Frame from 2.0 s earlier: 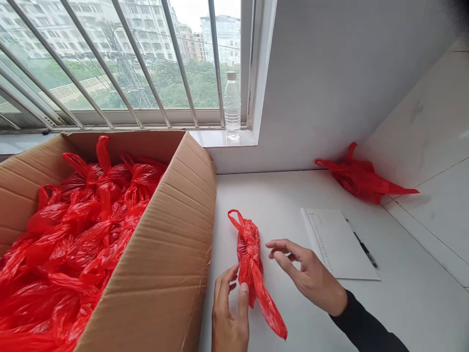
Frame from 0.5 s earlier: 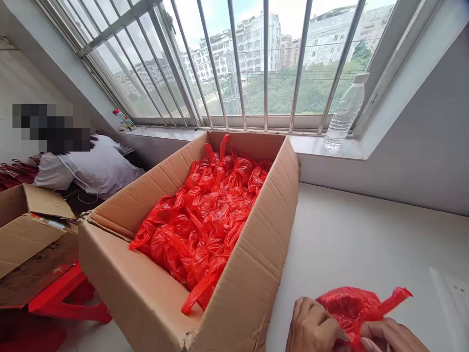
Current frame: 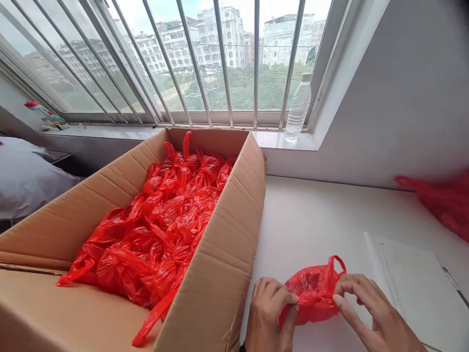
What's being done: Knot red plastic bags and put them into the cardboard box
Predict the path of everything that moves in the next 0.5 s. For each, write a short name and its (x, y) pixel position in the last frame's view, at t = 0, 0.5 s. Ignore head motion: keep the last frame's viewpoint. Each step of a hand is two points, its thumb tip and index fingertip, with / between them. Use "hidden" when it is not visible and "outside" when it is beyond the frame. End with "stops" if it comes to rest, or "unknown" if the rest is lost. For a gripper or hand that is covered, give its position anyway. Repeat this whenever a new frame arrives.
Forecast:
left hand: (291, 306)/(297, 307) (289, 292)/(294, 288)
right hand: (336, 306)/(338, 303) (336, 292)/(336, 291)

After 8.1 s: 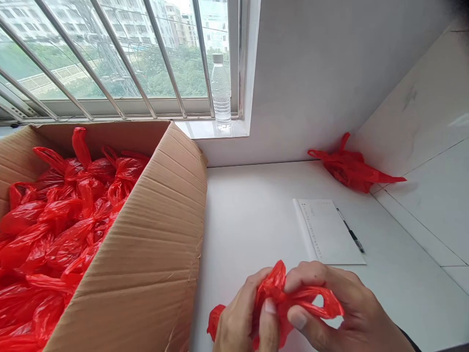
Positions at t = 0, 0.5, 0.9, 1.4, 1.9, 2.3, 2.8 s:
red plastic bag: (265, 315) (262, 306) (254, 304) (256, 300) (256, 312) (260, 311) (256, 304)
right hand: (288, 308)/(288, 296) (282, 301)/(266, 292) (275, 283)/(261, 258) (275, 300)/(266, 292) (256, 278)/(245, 280) (264, 266)/(266, 281) (280, 281)/(271, 275)

